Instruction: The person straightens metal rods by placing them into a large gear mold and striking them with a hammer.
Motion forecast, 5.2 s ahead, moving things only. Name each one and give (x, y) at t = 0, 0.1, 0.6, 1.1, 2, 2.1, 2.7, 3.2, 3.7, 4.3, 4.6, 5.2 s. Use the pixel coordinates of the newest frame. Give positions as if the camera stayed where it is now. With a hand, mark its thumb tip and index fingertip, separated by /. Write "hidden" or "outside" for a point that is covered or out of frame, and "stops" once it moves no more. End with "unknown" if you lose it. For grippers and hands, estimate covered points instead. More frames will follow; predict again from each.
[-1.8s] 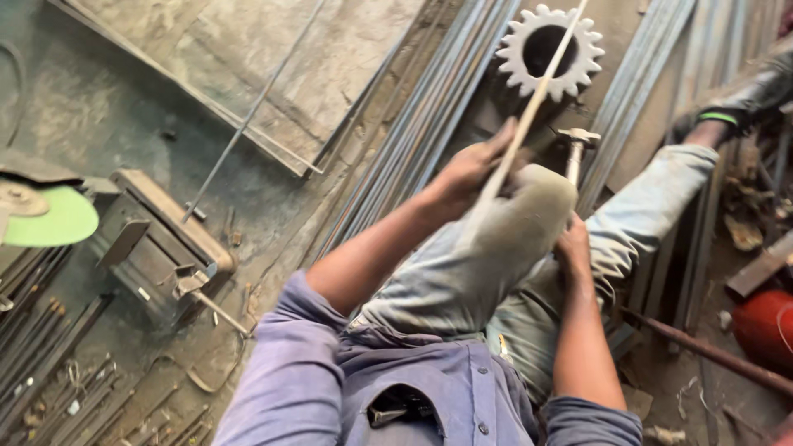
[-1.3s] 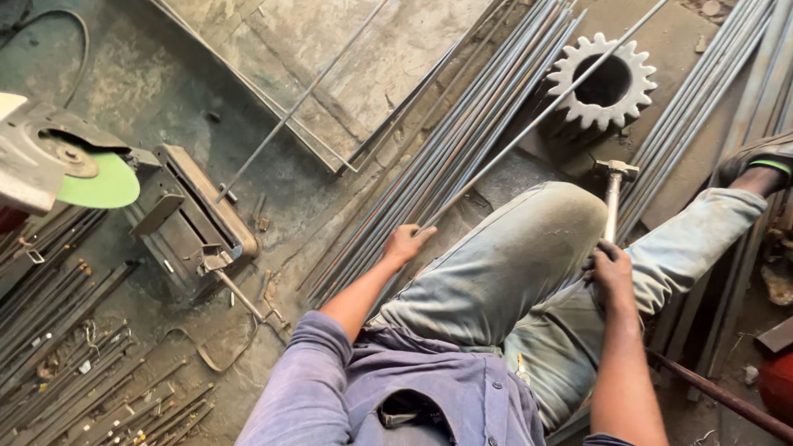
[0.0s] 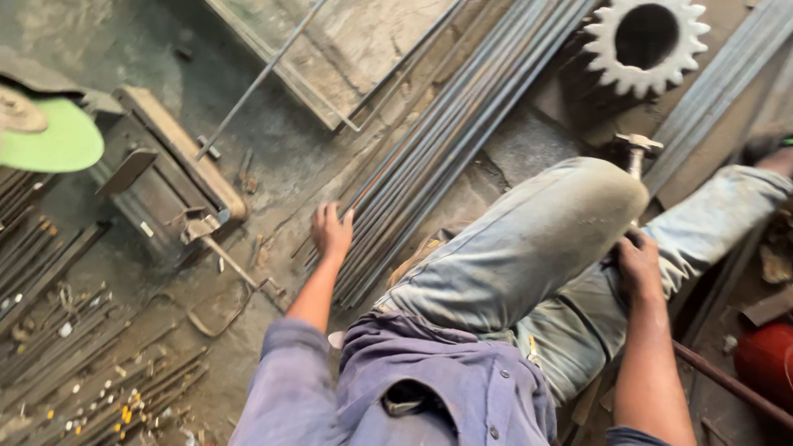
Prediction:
hammer with metal handle: (636, 166) (637, 159) (638, 157) (631, 182) (634, 228) (625, 236) (647, 158) (644, 158) (636, 192) (639, 178) (639, 160) (637, 159)
thin rusty steel rod: (394, 109) (394, 109) (404, 101) (442, 99) outside outside outside outside (562, 85) hidden hidden hidden
long gray steel rod: (263, 74) (263, 74) (263, 74) (263, 74) (263, 74) (263, 74) (263, 74) (263, 74) (263, 74) (263, 74) (263, 74) (307, 55)
left hand: (352, 213)/(337, 206) (351, 197)/(334, 185) (353, 189)/(342, 176) (370, 205)/(363, 214) outside outside outside outside (453, 186)/(446, 185) (361, 251)/(344, 252) (287, 178)/(266, 166) (276, 152)/(240, 129)
right hand: (615, 236)/(606, 231) (616, 234)/(608, 231) (616, 232)/(610, 232) (608, 241)/(603, 232) (611, 246)/(606, 235) (608, 245)/(605, 237) (607, 241)/(615, 236) (607, 246)/(605, 238) (603, 243)/(603, 231) (613, 242)/(607, 231) (615, 235)/(612, 231) (623, 227)/(627, 218)

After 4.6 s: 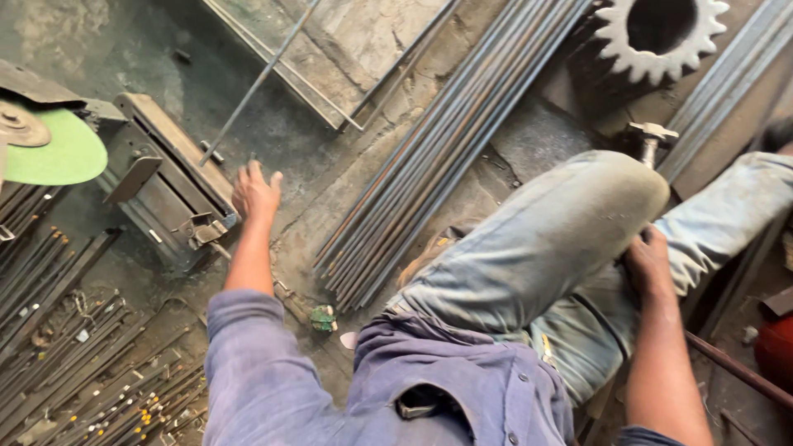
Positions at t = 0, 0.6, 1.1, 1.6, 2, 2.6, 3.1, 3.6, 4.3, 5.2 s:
hammer with metal handle: (649, 149) (647, 147) (646, 162) (644, 186) (659, 193) (647, 224) (639, 219) (639, 187) (682, 45) (664, 131)
long gray steel rod: (260, 79) (296, 48) (374, 23) (526, 37) (771, 73) outside outside (640, 48) (621, 52) (636, 92)
left hand: (282, 177)/(260, 165) (270, 149)/(230, 126) (321, 161)/(306, 169) (422, 192)/(408, 202) (619, 155)/(604, 163) outside outside (513, 142)/(505, 159) (484, 165)/(478, 180) (457, 216)/(456, 222)
right hand: (623, 228)/(619, 223) (632, 218)/(635, 209) (620, 234)/(616, 228) (613, 243)/(606, 229) (622, 245)/(616, 229) (620, 246)/(615, 230) (631, 232)/(645, 215) (606, 223)/(598, 225) (677, 102)/(669, 107) (644, 183)/(631, 198)

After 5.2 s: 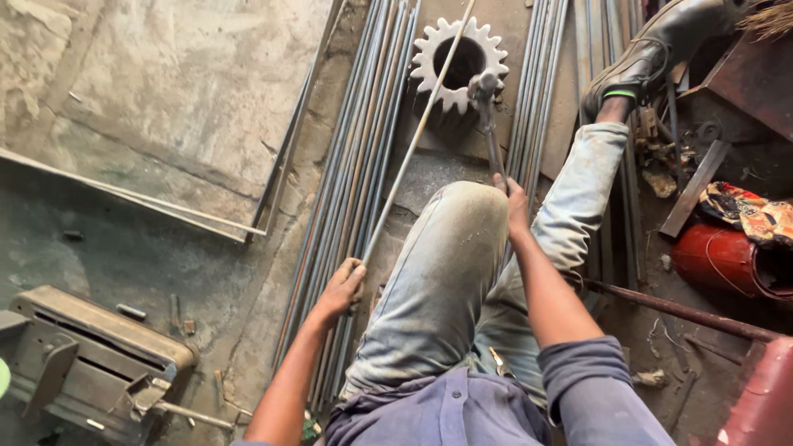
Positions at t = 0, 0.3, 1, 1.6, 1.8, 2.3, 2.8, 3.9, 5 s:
hammer with metal handle: (491, 130) (495, 134) (492, 116) (554, 51) (501, 56) (488, 134) (489, 104) (542, 85) (487, 130)
long gray steel rod: (419, 130) (472, 132) (530, 127) (409, 131) (409, 140) (404, 138) (539, 143) (417, 120) (472, 157)
left hand: (365, 268)/(367, 274) (454, 222)/(464, 228) (510, 146)/(541, 162) (357, 277)/(351, 277) (348, 301)/(342, 302) (358, 282)/(351, 279) (537, 122)/(549, 144) (374, 242)/(377, 253) (462, 190)/(469, 205)
right hand: (497, 174)/(499, 188) (504, 177)/(504, 194) (504, 186)/(500, 197) (537, 130)/(519, 135) (499, 116)/(495, 124) (494, 177)/(498, 187) (500, 178)/(509, 170) (538, 161)/(519, 169) (493, 176)/(500, 182)

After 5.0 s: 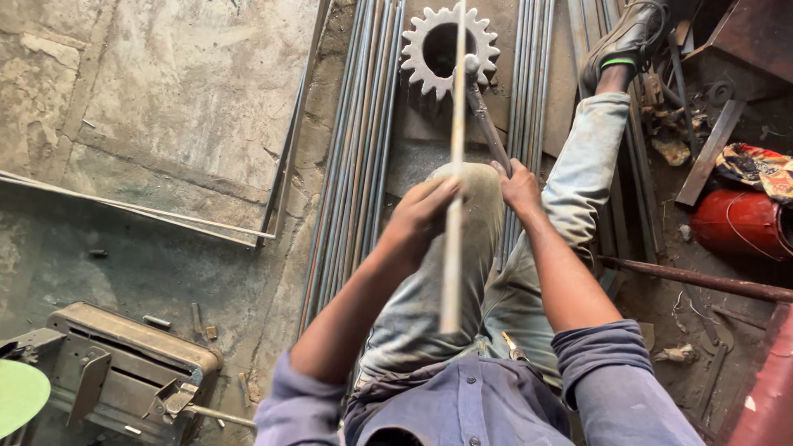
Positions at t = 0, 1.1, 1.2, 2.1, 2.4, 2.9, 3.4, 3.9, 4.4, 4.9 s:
hammer with metal handle: (486, 120) (491, 121) (497, 122) (492, 89) (481, 122) (473, 108) (489, 126) (523, 50) (474, 48) (489, 42)
long gray steel rod: (457, 149) (435, 153) (410, 162) (412, 130) (434, 151) (550, 130) (428, 156) (393, 139) (366, 190) (367, 197)
left hand: (449, 183)/(460, 197) (419, 185)/(436, 202) (390, 221)/(400, 234) (378, 246)/(380, 259) (426, 207)/(431, 223) (518, 96)/(552, 116) (419, 139)/(440, 146) (351, 241)/(350, 240) (330, 278)/(326, 273) (316, 301)/(312, 295)
right hand: (495, 166)/(504, 171) (503, 169)/(505, 188) (510, 172)/(508, 192) (497, 143)/(506, 159) (495, 165)/(506, 179) (495, 177)/(495, 160) (503, 176)/(500, 191) (518, 119)/(505, 124) (488, 95)/(482, 112) (505, 85)/(494, 105)

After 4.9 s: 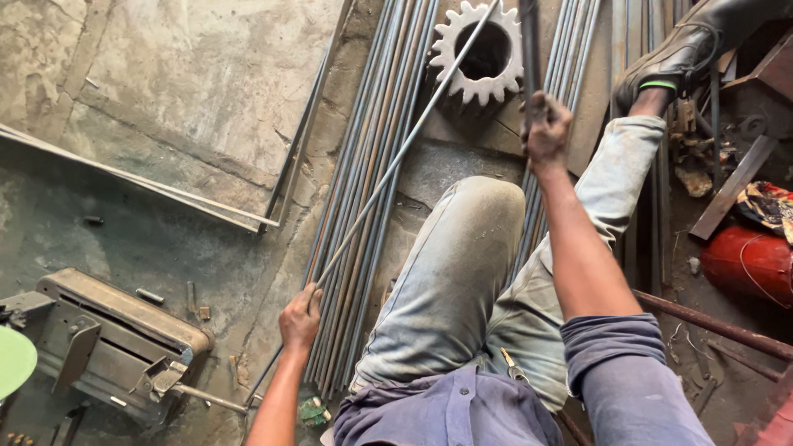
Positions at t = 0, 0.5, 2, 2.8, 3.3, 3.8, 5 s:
hammer with metal handle: (530, 50) (507, 43) (547, 161) (543, 157) hidden hidden (511, 77)
long gray steel rod: (378, 192) (377, 188) (305, 6) (562, 117) (656, 120) (615, 123) (420, 112)
left hand: (317, 294)/(313, 287) (309, 311)/(306, 311) outside (545, 168)/(554, 115) (642, 147)/(682, 156) (597, 142)/(623, 162) (369, 226)/(362, 231)
right hand: (541, 97)/(525, 115) (513, 92)/(524, 95) (533, 205)/(547, 211) (527, 204)/(544, 210) (528, 195)/(536, 184) (535, 197)/(535, 182) (510, 138)/(515, 142)

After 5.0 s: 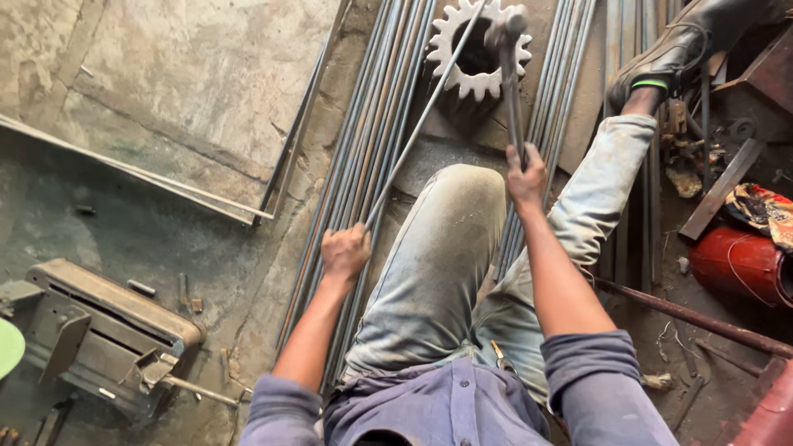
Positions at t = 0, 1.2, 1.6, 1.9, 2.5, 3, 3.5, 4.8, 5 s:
hammer with metal handle: (512, 89) (518, 115) (526, 141) (537, 123) (489, 52) (494, 62) (518, 131) (508, 116) (504, 114)
long gray steel rod: (421, 121) (635, 122) (478, 141) (426, 106) (406, 139) (401, 161) (430, 107) (686, 39) (663, 42)
left hand: (368, 233)/(361, 238) (632, 148)/(655, 188) (463, 159)/(487, 168) (386, 202)/(388, 206) (346, 265)/(345, 261) (325, 318)/(321, 312) (359, 266)/(351, 253) (670, 99)/(700, 142) (650, 102)/(677, 147)
right hand: (510, 149)/(515, 153) (532, 188)/(534, 187) (536, 192)/(532, 199) (544, 190)/(536, 189) (502, 109)/(498, 129) (510, 114)/(507, 126) (519, 187)/(531, 189) (552, 187)/(541, 168) (532, 191)/(534, 176)

